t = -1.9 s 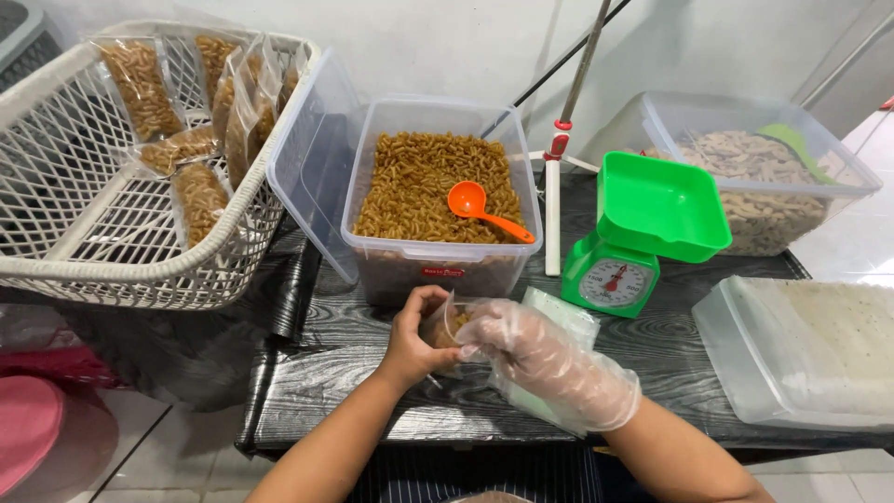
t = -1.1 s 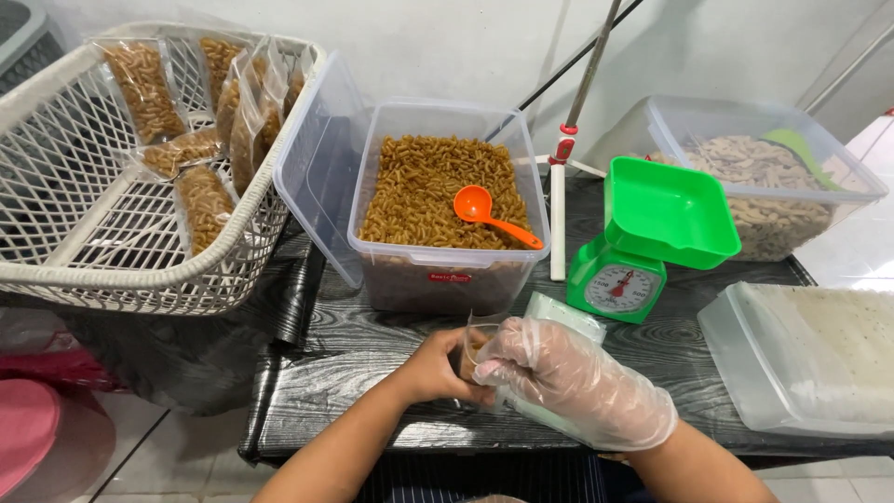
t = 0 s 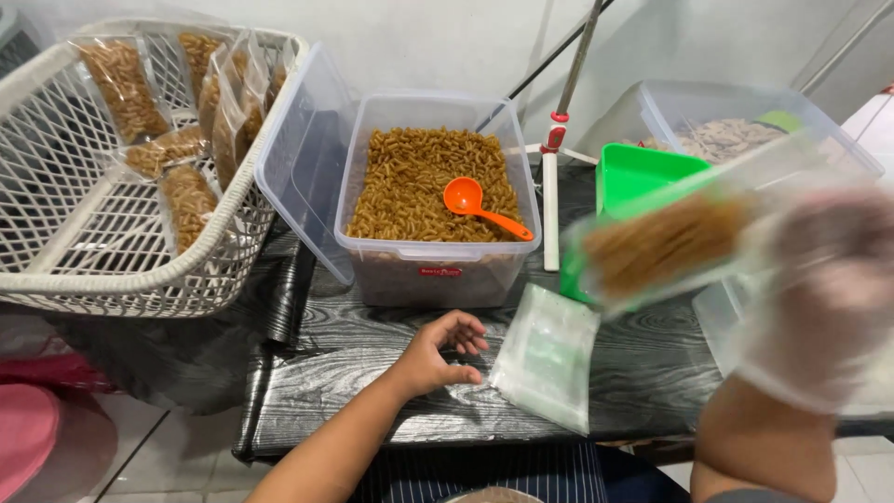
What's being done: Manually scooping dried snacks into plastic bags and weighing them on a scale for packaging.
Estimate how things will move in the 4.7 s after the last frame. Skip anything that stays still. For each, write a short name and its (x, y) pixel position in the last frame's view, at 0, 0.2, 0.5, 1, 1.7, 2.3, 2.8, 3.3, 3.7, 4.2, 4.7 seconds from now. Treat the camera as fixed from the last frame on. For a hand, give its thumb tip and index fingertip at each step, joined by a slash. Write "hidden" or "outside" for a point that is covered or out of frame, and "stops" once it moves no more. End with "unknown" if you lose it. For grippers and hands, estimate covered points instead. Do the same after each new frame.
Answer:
clear plastic bag filled with brown snacks: (668, 238) (777, 154) (690, 184) (675, 189) (675, 189) (672, 186) (689, 248) (476, 395) (482, 403) (477, 408) (473, 412)
left hand: (484, 379)/(480, 334) (487, 374)/(485, 338) (484, 365)/(481, 337) (481, 356)/(480, 336) (484, 355)/(479, 334) (480, 348)/(478, 337) (484, 358)/(481, 337) (474, 383)/(472, 355) (480, 389)/(472, 384) (460, 383)/(463, 384) (462, 384)/(463, 384)
right hand: (883, 234)/(878, 219) outside (780, 146)/(774, 155) (790, 269)/(781, 266) (722, 265)/(711, 269) (764, 160)/(760, 180) (822, 167)/(797, 210) (498, 376)/(489, 370) (494, 401)/(482, 376) (490, 390)/(483, 378) (473, 387)/(475, 380)

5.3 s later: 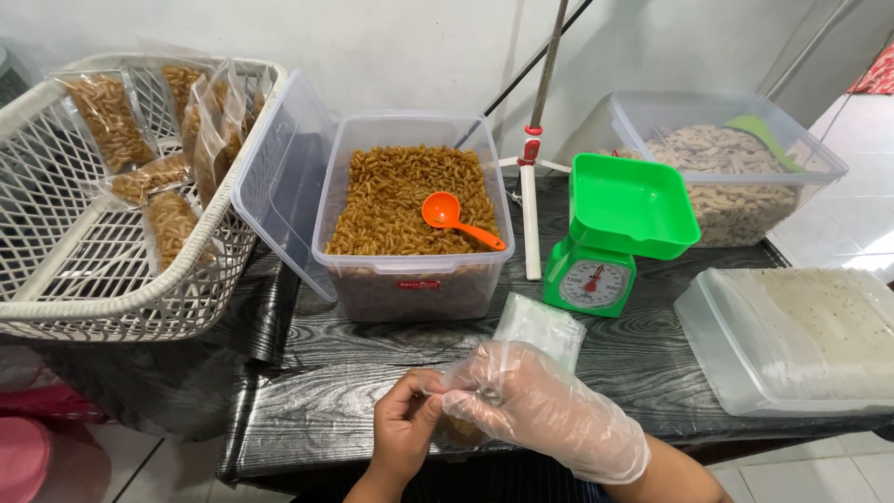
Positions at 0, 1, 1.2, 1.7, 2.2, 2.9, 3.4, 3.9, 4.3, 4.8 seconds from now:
left hand: (441, 398)/(445, 393) (441, 395)/(444, 397) (442, 395)/(445, 398) (438, 398)/(446, 388) (440, 399)/(443, 400) (433, 401)/(438, 403) (431, 401)/(436, 403) (488, 449)/(470, 397) (484, 463)/(473, 407) (447, 460)/(442, 394)
right hand: (445, 398)/(458, 400) (447, 398)/(458, 399) (448, 400)/(460, 400) (456, 402)/(461, 395) (455, 403)/(467, 407) (480, 403)/(493, 396) (480, 397)/(498, 394) (484, 412)/(513, 394) (469, 444)/(527, 424) (452, 451)/(502, 435)

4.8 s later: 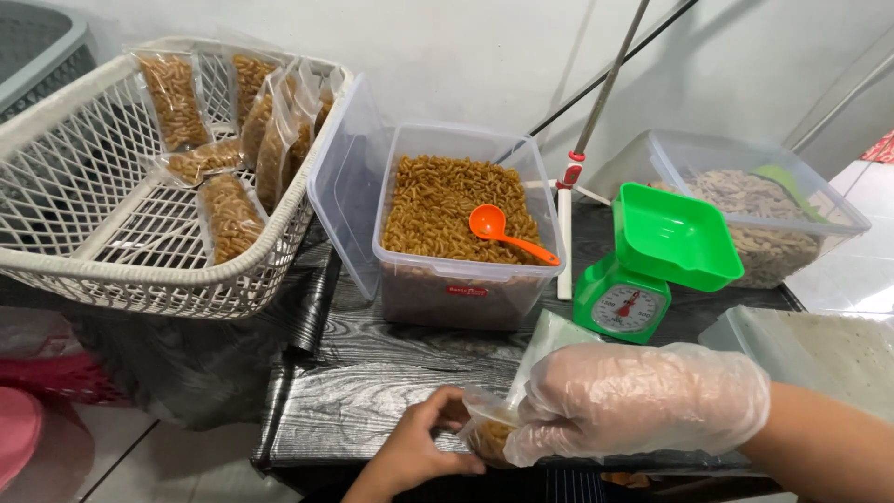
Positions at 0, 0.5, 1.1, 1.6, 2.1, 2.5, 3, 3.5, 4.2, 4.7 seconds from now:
clear plastic bag filled with brown snacks: (490, 430) (420, 303) (244, 161) (244, 152) stops
left hand: (484, 466)/(476, 402) (413, 393)/(413, 383) (411, 390)/(413, 382) (407, 397)/(409, 386) (407, 397)/(407, 387) (419, 394)/(417, 388) (423, 395)/(421, 387) (425, 395)/(422, 387) (429, 396)/(425, 389) (462, 398)/(456, 382)
right hand: (518, 452)/(564, 441) (371, 260)/(405, 325) (221, 136)/(230, 153) (346, 164)/(347, 133) (590, 377)/(586, 342) (560, 381)/(580, 331) (565, 373)/(573, 334) (567, 362)/(578, 334) (566, 364)/(575, 356) (599, 353)/(595, 340)

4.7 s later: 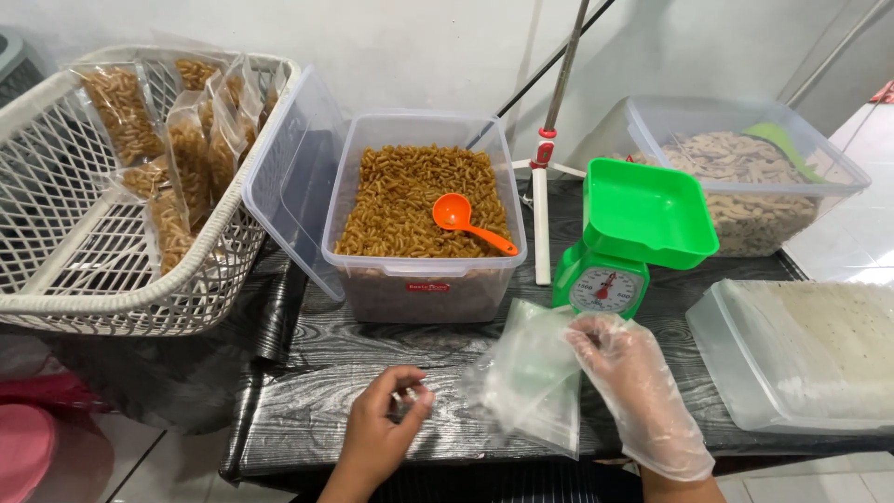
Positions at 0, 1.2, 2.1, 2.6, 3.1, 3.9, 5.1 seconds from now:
empty clear plastic bag: (528, 366) (458, 411) (461, 425) (477, 415) (464, 396) stops
left hand: (428, 395)/(424, 379) (497, 437)/(447, 354) (512, 446)/(493, 384) (493, 420)/(497, 379) (473, 399)/(470, 358) (480, 404)/(496, 375) (446, 392)/(450, 358)
right hand: (569, 342)/(567, 327) (520, 392)/(515, 364) (493, 435)/(475, 401) (517, 413)/(524, 403) (507, 403)/(522, 411) (477, 433)/(457, 428) (488, 433)/(473, 392)

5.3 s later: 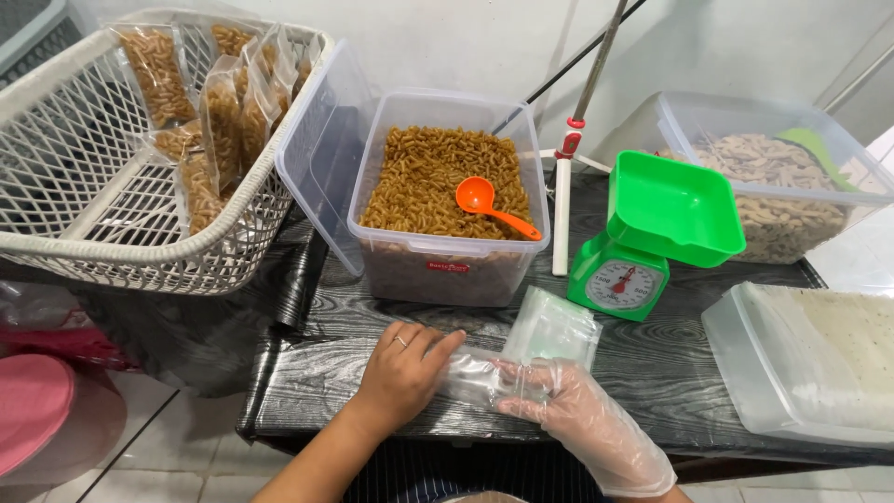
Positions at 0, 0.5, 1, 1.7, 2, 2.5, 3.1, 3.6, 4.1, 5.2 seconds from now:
empty clear plastic bag: (475, 376) (481, 355) (482, 357) (479, 363) (479, 371) (477, 373) (476, 366) (473, 371) (470, 365) (470, 363)
left hand: (448, 353)/(459, 335) (427, 366)/(420, 326) (420, 363)/(418, 331) (415, 359)/(416, 346) (417, 360)/(414, 357) (418, 356)/(421, 357) (415, 358)/(411, 369) (407, 340)/(412, 354) (397, 337)/(402, 345) (395, 357)/(407, 340)
right hand: (493, 406)/(478, 367) (510, 391)/(502, 351) (510, 390)/(500, 354) (509, 397)/(500, 361) (509, 404)/(499, 366) (510, 408)/(498, 371) (517, 397)/(509, 350) (512, 400)/(503, 358) (494, 393)/(492, 348) (512, 397)/(505, 359)

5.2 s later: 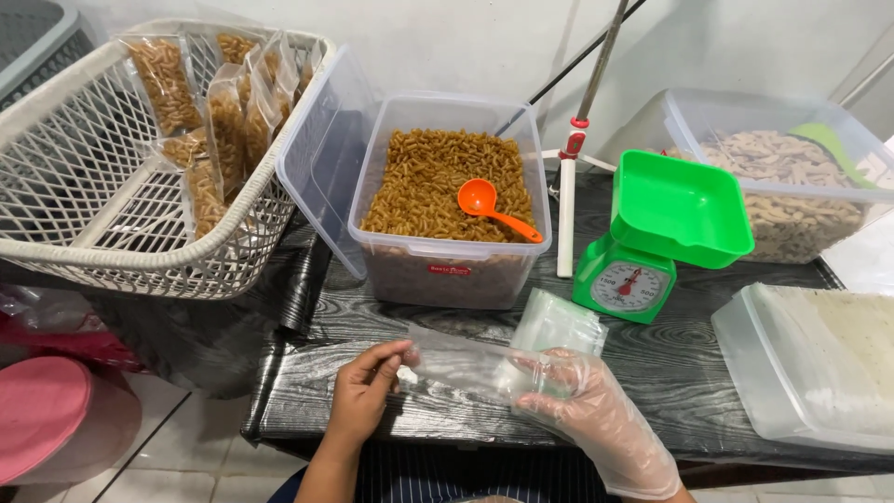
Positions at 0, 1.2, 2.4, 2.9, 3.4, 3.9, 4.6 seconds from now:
left hand: (398, 361)/(410, 344) (400, 363)/(408, 364) stops

